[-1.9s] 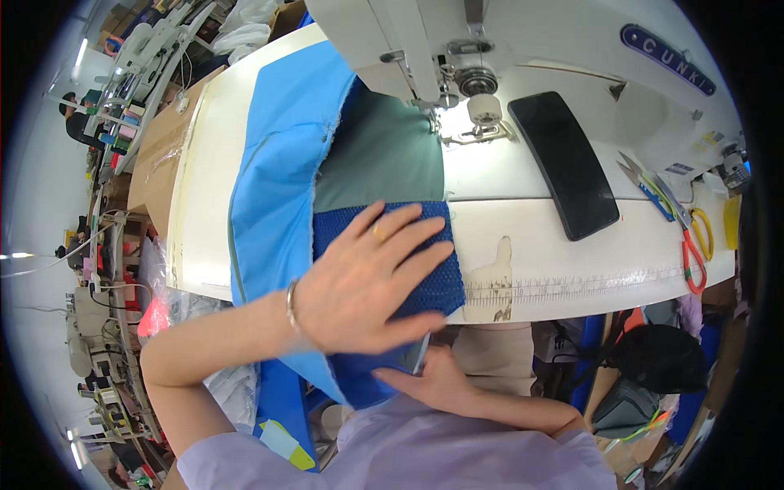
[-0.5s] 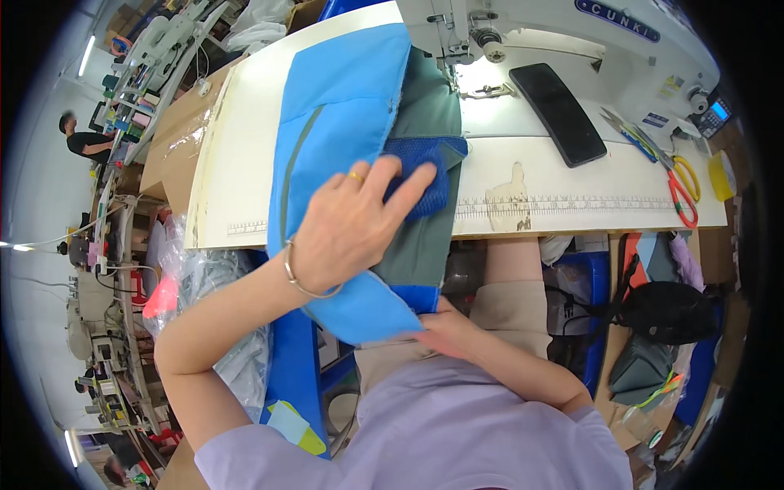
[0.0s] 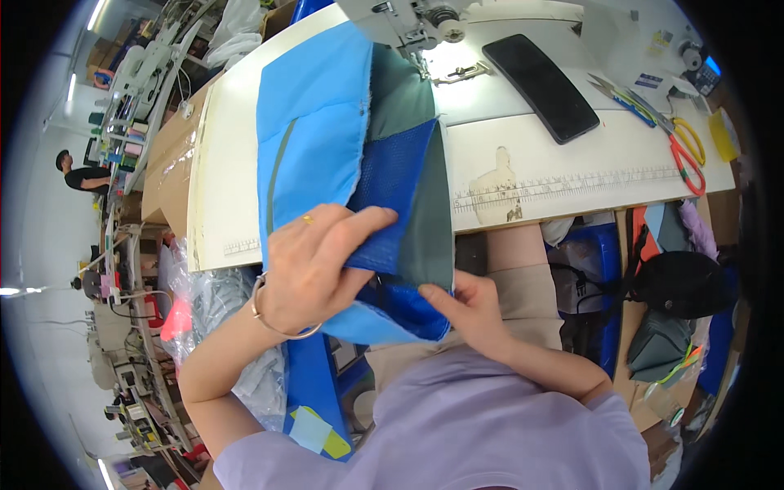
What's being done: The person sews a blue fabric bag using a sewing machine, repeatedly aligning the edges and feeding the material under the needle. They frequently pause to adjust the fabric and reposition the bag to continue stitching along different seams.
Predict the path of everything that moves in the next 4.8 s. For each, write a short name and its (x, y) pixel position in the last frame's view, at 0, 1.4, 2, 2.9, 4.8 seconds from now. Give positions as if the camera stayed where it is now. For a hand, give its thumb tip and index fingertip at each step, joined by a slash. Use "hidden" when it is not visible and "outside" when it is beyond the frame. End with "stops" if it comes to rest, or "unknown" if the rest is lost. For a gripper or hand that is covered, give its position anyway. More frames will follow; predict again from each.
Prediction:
blue fabric bag with mesh lining: (353, 178) (358, 170) (350, 171) (353, 167) (336, 141)
left hand: (362, 256)/(383, 215) (418, 162)/(417, 110) (403, 173)/(416, 136) (428, 187)/(442, 148) (403, 233)/(429, 194)
right hand: (422, 292)/(416, 283) (413, 301)/(421, 298) (420, 302)/(423, 299) (440, 321)/(441, 318) (433, 299)/(422, 275)

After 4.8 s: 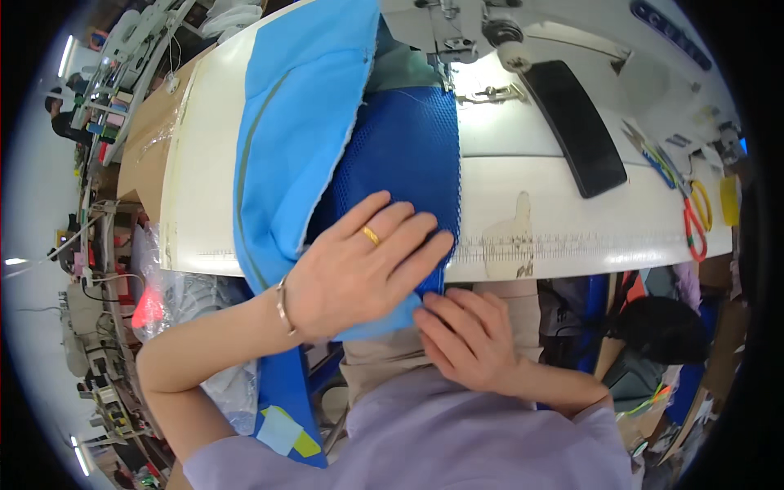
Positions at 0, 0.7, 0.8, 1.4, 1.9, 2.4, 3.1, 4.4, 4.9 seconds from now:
blue fabric bag with mesh lining: (337, 153) (373, 148) (374, 146) (366, 153) (364, 154) (367, 152) (373, 153) (346, 144) (353, 147)
left hand: (403, 274)/(438, 235) (375, 220)/(388, 200) (355, 209)/(366, 193) (405, 212)/(439, 193) (414, 203)/(437, 199) (404, 228)/(426, 225) (403, 208)/(449, 205) (396, 267)/(430, 195) (414, 272)/(433, 207)
right hand: (425, 339)/(418, 319) (422, 332)/(418, 305) (415, 345)/(415, 316) (425, 353)/(422, 325) (431, 359)/(428, 332) (439, 358)/(431, 335) (462, 297)/(460, 273) (456, 257)/(451, 234) (471, 256)/(463, 232)

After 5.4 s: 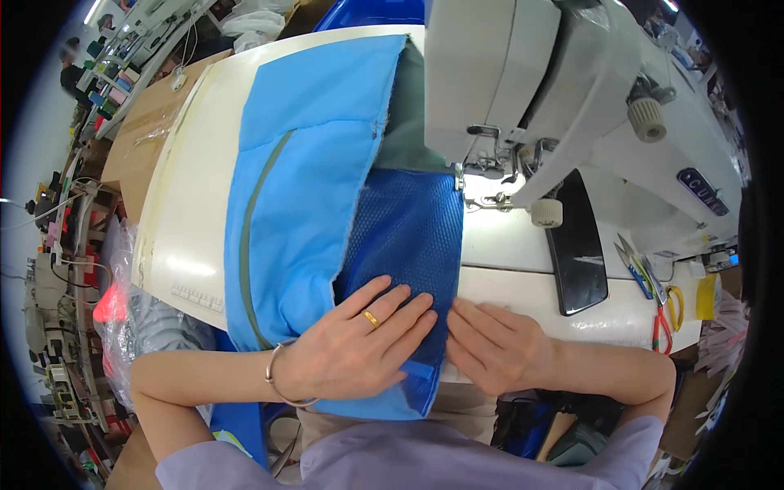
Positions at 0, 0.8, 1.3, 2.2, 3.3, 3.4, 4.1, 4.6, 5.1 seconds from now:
blue fabric bag with mesh lining: (347, 220) (353, 175) (362, 197) (327, 205) (371, 197) (370, 194) (382, 197) (365, 189) (355, 178)
left hand: (395, 367)/(428, 314) (403, 280)/(442, 230) (371, 84)/(359, 84) (356, 80)/(358, 60) (373, 248)/(386, 228) (369, 243)/(382, 223) (369, 267)/(409, 252) (398, 268)/(420, 227) (407, 272)/(420, 254)
right hand: (459, 351)/(455, 331) (461, 280)/(459, 256) (449, 275)/(447, 256) (437, 291)/(436, 266) (423, 343)/(427, 315) (432, 332)/(432, 308) (425, 334)/(435, 298) (446, 278)/(446, 265) (470, 295)/(465, 276)

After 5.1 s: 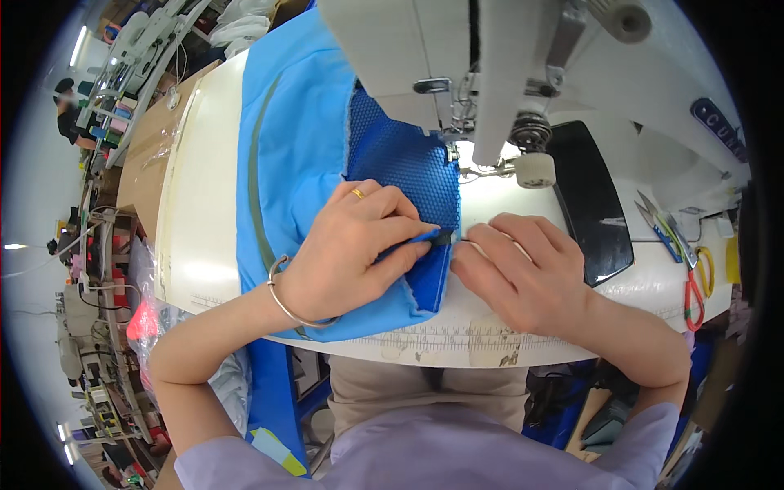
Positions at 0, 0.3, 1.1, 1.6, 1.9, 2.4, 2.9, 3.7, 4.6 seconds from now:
blue fabric bag with mesh lining: (341, 165) (342, 159) (342, 128) (343, 133) (343, 140) (340, 138) (342, 139) (336, 143) (336, 121)
left hand: (409, 254)/(420, 234) (411, 266)/(441, 234) (415, 217)/(433, 197) (427, 205)/(436, 185) (406, 219)/(434, 198) (400, 220)/(435, 197) (415, 215)/(428, 197) (423, 198)/(447, 189) (426, 166)/(437, 160)
right hand: (479, 273)/(470, 253) (469, 310)/(458, 289) (466, 288)/(453, 263) (461, 286)/(450, 260) (454, 283)/(450, 262) (458, 284)/(450, 260) (465, 286)/(453, 261) (463, 266)/(458, 242) (467, 243)/(461, 208)

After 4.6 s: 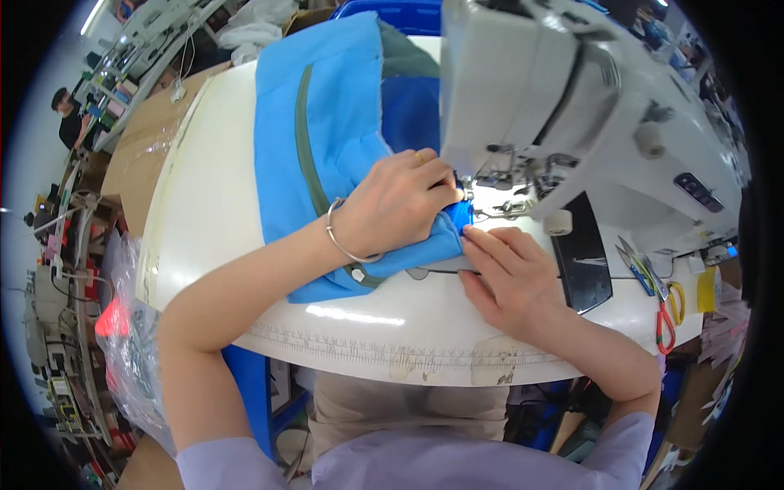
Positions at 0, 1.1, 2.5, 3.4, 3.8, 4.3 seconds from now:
blue fabric bag with mesh lining: (361, 147) (349, 153) (205, 232) (91, 385) (66, 434) (195, 327)
left hand: (438, 202)/(450, 197) (445, 189)/(455, 187) (145, 284)/(172, 271) unknown
right hand: (469, 274)/(469, 243) (485, 264)/(479, 231) (490, 246)/(478, 231) (232, 465)/(154, 469) unknown

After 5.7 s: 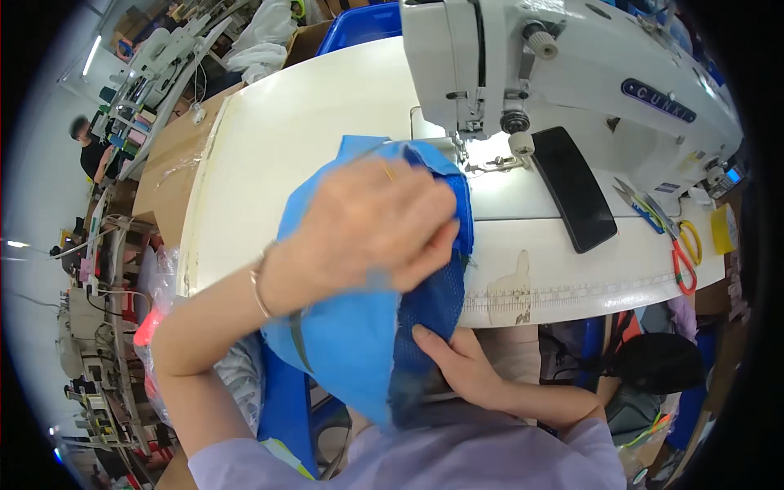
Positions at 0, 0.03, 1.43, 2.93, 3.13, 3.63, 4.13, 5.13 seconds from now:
blue fabric bag with mesh lining: (368, 276) (369, 278) (371, 281) (384, 262) (382, 264) (373, 261) (374, 261) (375, 237)
left hand: (412, 223)/(430, 209) (417, 229)/(436, 212) (428, 160)/(407, 167) (434, 117)/(432, 109) (431, 116)/(428, 109) (433, 262)/(441, 248) (420, 182)/(419, 166) (451, 185)/(451, 195)
right hand: (409, 332)/(412, 358) (404, 338)/(409, 361) (400, 399)/(417, 410) (429, 362)/(420, 364) (425, 367)/(420, 372) (395, 404)/(400, 402) (410, 394)/(410, 390) (461, 212)/(462, 188)

